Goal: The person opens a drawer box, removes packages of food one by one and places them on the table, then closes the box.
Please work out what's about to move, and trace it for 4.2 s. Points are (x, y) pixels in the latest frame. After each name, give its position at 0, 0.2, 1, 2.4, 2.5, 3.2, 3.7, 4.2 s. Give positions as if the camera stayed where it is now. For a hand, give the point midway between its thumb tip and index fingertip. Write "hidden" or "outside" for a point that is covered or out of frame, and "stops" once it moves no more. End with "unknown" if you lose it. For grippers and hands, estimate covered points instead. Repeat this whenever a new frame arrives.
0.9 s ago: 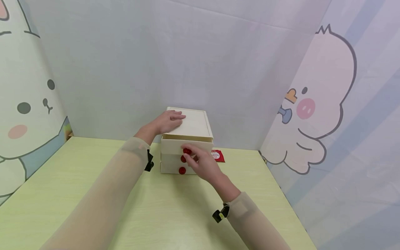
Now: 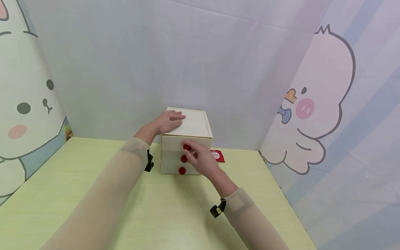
right hand: (181, 150) (181, 150) (181, 147) (181, 162) (180, 162) (178, 162) (178, 164) (177, 167)

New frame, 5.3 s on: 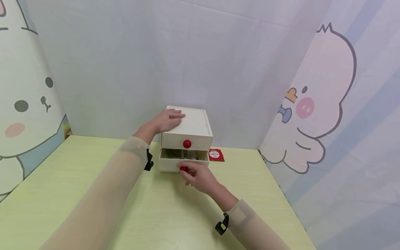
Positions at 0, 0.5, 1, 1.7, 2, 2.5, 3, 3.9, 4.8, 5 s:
white middle drawer with red knob: (184, 163) (184, 165) (183, 167) (184, 171) (184, 173) (184, 175) (185, 179) (185, 186) (185, 191) (185, 191)
right hand: (177, 173) (177, 177) (178, 180) (178, 185) (178, 188) (179, 192) (180, 196) (180, 204) (180, 209) (180, 209)

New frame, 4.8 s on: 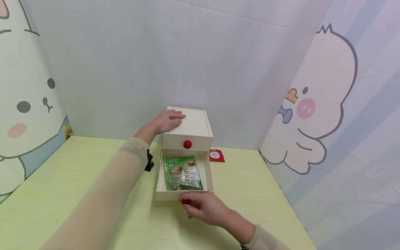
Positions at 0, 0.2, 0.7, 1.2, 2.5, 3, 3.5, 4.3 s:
green food packet: (183, 174) (183, 174) (183, 174) (183, 174) (176, 174) (176, 173) (179, 171) (190, 165)
right hand: (180, 209) (180, 209) (180, 212) (180, 188) (179, 188) (179, 187) (183, 178) (195, 167)

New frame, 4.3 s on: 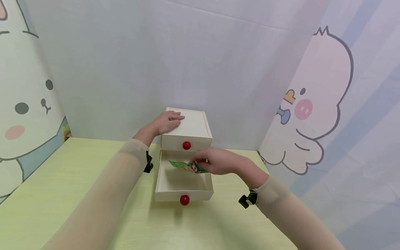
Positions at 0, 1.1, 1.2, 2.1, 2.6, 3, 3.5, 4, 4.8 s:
green food packet: (189, 166) (215, 168) (217, 168) (240, 170) (238, 172) (236, 169) (233, 162) (232, 158) (231, 158)
right hand: (194, 168) (231, 171) (233, 170) (247, 171) (246, 181) (242, 177) (240, 171) (238, 168) (236, 163)

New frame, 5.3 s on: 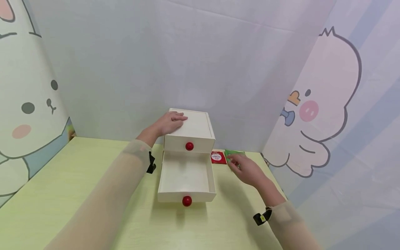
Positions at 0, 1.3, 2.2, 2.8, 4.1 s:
white middle drawer with red knob: (187, 183) (187, 183) (186, 183) (186, 180) (186, 174)
right hand: (228, 163) (188, 210) (183, 208) (182, 202) (182, 192)

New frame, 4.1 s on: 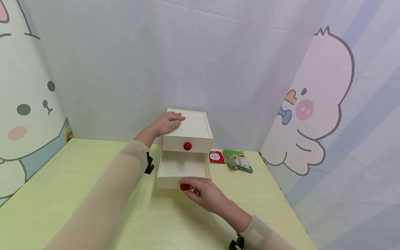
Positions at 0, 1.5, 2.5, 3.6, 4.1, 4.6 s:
white middle drawer with red knob: (184, 174) (185, 165) (184, 161) stops
right hand: (181, 191) (181, 178) (180, 168) (181, 165) (180, 165) (180, 175)

